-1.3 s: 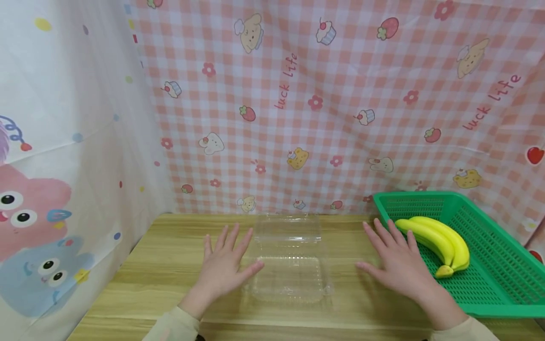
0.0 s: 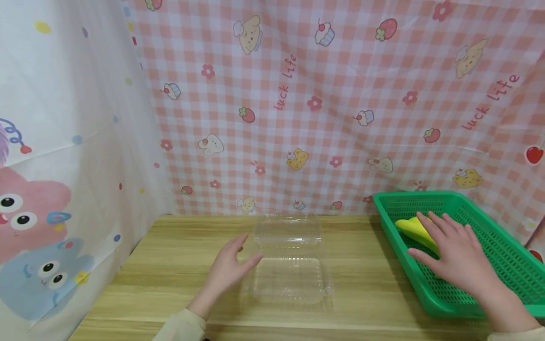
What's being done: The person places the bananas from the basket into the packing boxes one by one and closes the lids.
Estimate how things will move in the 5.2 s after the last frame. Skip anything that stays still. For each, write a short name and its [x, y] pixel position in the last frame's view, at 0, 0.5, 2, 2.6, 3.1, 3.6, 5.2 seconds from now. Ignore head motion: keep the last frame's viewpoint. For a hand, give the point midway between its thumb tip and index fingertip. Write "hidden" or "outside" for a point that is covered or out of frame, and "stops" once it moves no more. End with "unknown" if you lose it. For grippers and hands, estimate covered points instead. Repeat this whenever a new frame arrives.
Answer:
bunch of yellow bananas: [419, 231] [419, 231] [419, 231] [419, 231] [419, 231] [419, 231] [438, 242]
left hand: [254, 240] [251, 238] [250, 253] stops
right hand: [404, 229] [413, 219] [414, 207] [414, 207] [410, 210] [408, 215] [409, 227]

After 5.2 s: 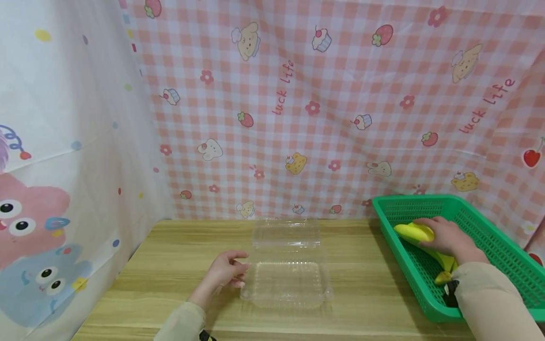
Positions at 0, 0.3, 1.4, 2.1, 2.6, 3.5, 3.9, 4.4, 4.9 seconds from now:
bunch of yellow bananas: [433, 246] [433, 247] [436, 236] [435, 222] [424, 214] [391, 214] [371, 216] [346, 224] [325, 231]
right hand: [409, 230] [410, 231] [414, 220] [412, 208] [401, 201] [371, 202] [353, 207] [331, 216] [312, 227]

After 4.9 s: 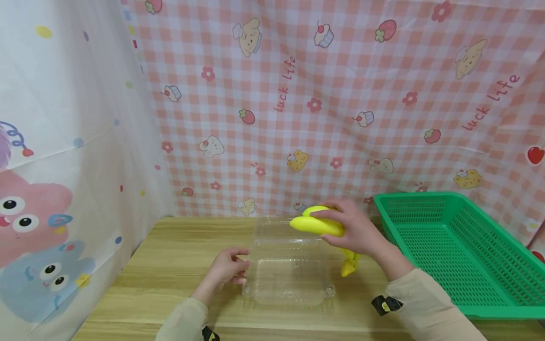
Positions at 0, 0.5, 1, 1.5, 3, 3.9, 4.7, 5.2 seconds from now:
bunch of yellow bananas: [327, 228] [307, 237] [292, 248] [286, 257] [283, 269] [286, 267] [293, 264] [293, 264]
right hand: [314, 224] [295, 236] [284, 247] [279, 257] [275, 268] [284, 260] [305, 246] [319, 238]

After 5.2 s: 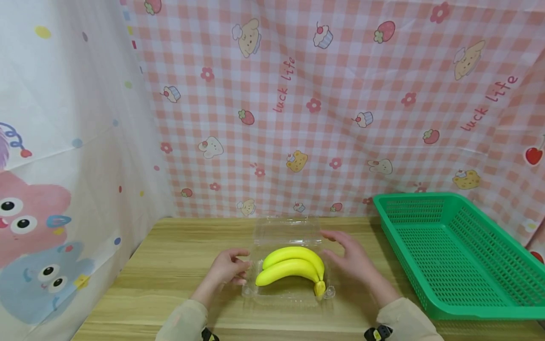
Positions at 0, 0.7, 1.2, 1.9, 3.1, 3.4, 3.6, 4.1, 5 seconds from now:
left hand: [251, 255] [249, 250] [245, 238] [247, 231] [251, 224] stops
right hand: [318, 238] [328, 232] [330, 229] [325, 226] [322, 224] [322, 220] stops

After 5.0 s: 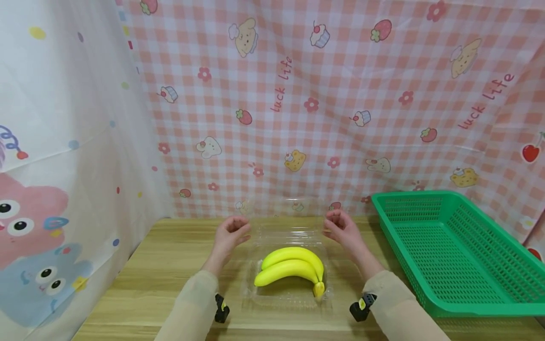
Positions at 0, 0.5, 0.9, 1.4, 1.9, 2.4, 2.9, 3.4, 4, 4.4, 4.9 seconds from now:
clear plastic clamshell box: [288, 259] [287, 262] [287, 266] [288, 268] stops
left hand: [249, 221] [248, 230] [247, 237] [246, 244] [246, 250] [247, 253] [247, 257] [246, 259] stops
right hand: [322, 216] [324, 226] [324, 234] [326, 244] [326, 253] [326, 260] [327, 262] stops

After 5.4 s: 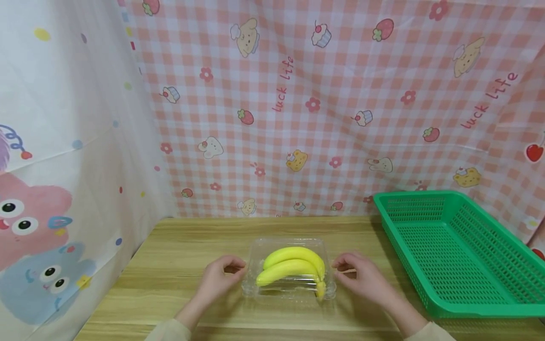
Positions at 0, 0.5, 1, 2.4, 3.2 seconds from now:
left hand: [246, 264] [243, 268] [245, 271] [248, 276] [248, 277]
right hand: [329, 268] [328, 270] [327, 273] [325, 278] [325, 279]

